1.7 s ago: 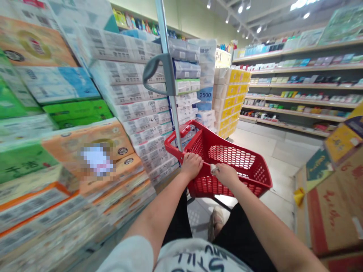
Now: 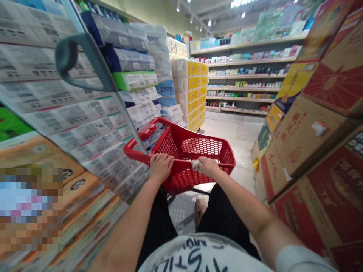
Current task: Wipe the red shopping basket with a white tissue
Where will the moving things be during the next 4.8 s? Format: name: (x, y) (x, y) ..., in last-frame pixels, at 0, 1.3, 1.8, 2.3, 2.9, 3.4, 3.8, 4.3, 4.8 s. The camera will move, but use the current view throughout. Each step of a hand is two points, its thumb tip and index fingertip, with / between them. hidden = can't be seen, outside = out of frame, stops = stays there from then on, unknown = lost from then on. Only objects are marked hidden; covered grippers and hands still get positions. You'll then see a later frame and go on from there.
red shopping basket cart: (183, 156) (182, 154) (184, 150) (194, 148) (202, 140) (199, 137) (197, 148) (193, 150) (193, 150)
white tissue: (196, 165) (207, 167) (216, 162) (219, 162) (214, 155) (198, 155) (186, 155) (183, 167) (185, 171)
left hand: (173, 160)/(174, 160) (203, 171)/(208, 160) (210, 165)/(212, 159) (216, 164)/(216, 159) (205, 157)/(212, 148) (198, 151)/(196, 147) (183, 157)/(185, 152) (182, 172)/(185, 166) (184, 176)/(186, 168)
right hand: (200, 165)/(197, 165) (206, 167)/(204, 149) (223, 163)/(223, 162) (228, 163)/(229, 162) (217, 158)/(218, 160) (201, 165)/(199, 154) (197, 175)/(195, 172) (191, 180)/(188, 176) (191, 180)/(188, 174)

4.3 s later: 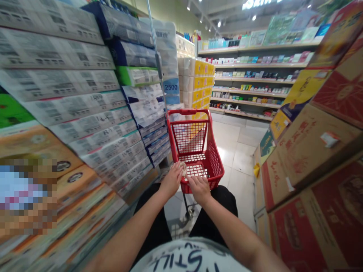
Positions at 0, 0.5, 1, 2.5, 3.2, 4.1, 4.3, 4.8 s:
left hand: (181, 174)/(184, 167) (183, 178)/(185, 169) (182, 177)/(186, 169) (185, 176)/(189, 170) (186, 180)/(191, 173) (187, 175)/(190, 169) (192, 171)/(196, 168) (197, 176)/(199, 177)
right hand: (190, 182)/(187, 177) (190, 182)/(187, 176) (191, 182)/(189, 174) (193, 181)/(191, 172) (194, 181)/(191, 172) (192, 178)/(190, 170) (197, 173)/(195, 166) (201, 178)/(199, 173)

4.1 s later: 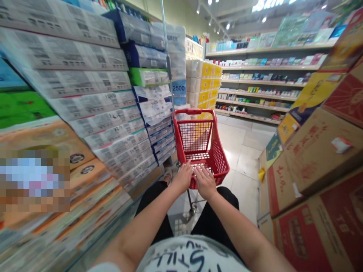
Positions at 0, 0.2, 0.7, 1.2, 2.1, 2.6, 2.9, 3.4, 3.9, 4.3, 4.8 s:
red shopping basket cart: (200, 150) (201, 148) (204, 150) (200, 148) (200, 144) (199, 144) (197, 144) (195, 143) stops
white tissue: hidden hidden hidden (187, 160) (185, 159) (193, 164) (190, 165) (177, 171) (177, 173) (184, 166) (179, 167)
left hand: (191, 174)/(194, 168) (196, 171)/(200, 168) (200, 175)/(203, 176) (185, 166)/(189, 162) (185, 165)/(189, 160) (189, 157)/(186, 152) (180, 156)/(182, 154) (175, 166)/(178, 166) (175, 166)/(179, 165) (175, 165)/(178, 167) (172, 166)/(176, 162)
right hand: (196, 177)/(194, 169) (200, 172)/(199, 166) (204, 177)/(203, 173) (188, 170)/(189, 167) (199, 163)/(199, 165) (194, 161)/(195, 154) (195, 164)/(189, 157) (179, 174)/(176, 163) (178, 180)/(177, 161) (191, 164)/(183, 152) (179, 171)/(176, 162)

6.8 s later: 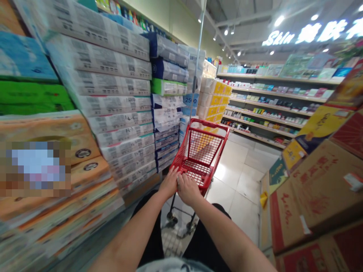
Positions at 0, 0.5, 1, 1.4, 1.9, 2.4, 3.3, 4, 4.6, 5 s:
white tissue: (180, 178) (182, 180) (181, 180) (180, 180) (182, 180) (187, 180) (186, 182) (200, 179) (196, 180) (196, 181)
left hand: (176, 179)/(181, 172) (177, 180)/(182, 178) (176, 179)/(181, 179) (174, 180)/(180, 177) (176, 179)/(180, 180) (178, 179)/(182, 176) (179, 184)/(181, 174) (189, 184)/(189, 176) stops

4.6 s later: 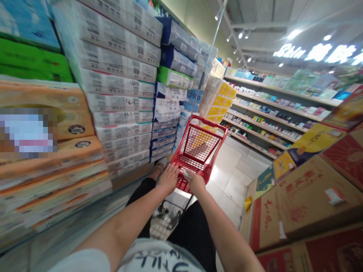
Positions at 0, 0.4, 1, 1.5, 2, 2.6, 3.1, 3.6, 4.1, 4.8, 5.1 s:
red shopping basket cart: (198, 153) (198, 153) (197, 153) (197, 157) (200, 157) (202, 159) (203, 158) (203, 158) (202, 158) stops
white tissue: (187, 175) (187, 175) (189, 179) (182, 182) (179, 181) (181, 178) (184, 176) (188, 176) (191, 171) (184, 174) (184, 178)
left hand: (179, 177)/(179, 169) (179, 176)/(179, 170) (177, 176)/(176, 170) (170, 176)/(172, 167) (171, 179)/(178, 170) (171, 176)/(176, 166) (171, 176)/(176, 166) (171, 177)/(176, 167) (175, 183)/(184, 172) (175, 181)/(182, 171) (172, 180)/(181, 170)
right hand: (187, 177)/(185, 170) (187, 180)/(184, 172) (192, 182)/(189, 176) (184, 185)/(182, 178) (183, 187)/(179, 178) (185, 184)/(181, 175) (187, 183)/(183, 174) (190, 181)/(187, 174) (192, 174)/(189, 167) (186, 185)/(179, 178) (184, 187)/(179, 182)

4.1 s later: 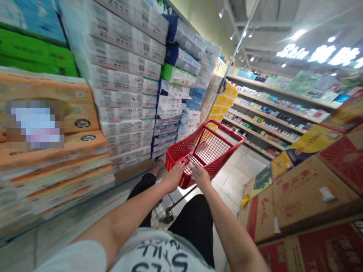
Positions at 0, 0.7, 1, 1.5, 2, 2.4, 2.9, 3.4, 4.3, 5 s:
white tissue: (192, 167) (185, 169) (185, 173) (180, 177) (179, 181) (180, 176) (185, 170) (181, 174) (190, 167) (187, 169)
left hand: (177, 179)/(185, 168) (176, 176)/(183, 167) (173, 175)/(182, 166) (170, 176)/(183, 165) (173, 174)/(182, 167) (169, 173)/(180, 166) (171, 174)/(179, 168) (169, 175)/(177, 169) (176, 180)/(184, 170) (172, 178)/(179, 173)
right hand: (192, 170)/(190, 164) (186, 180)/(180, 173) (184, 182)/(180, 177) (177, 184)/(175, 183) (176, 184)/(176, 186) (181, 180)/(176, 177) (188, 174)/(183, 172) (183, 180)/(178, 176) (192, 172)/(189, 170) (189, 174)/(185, 170)

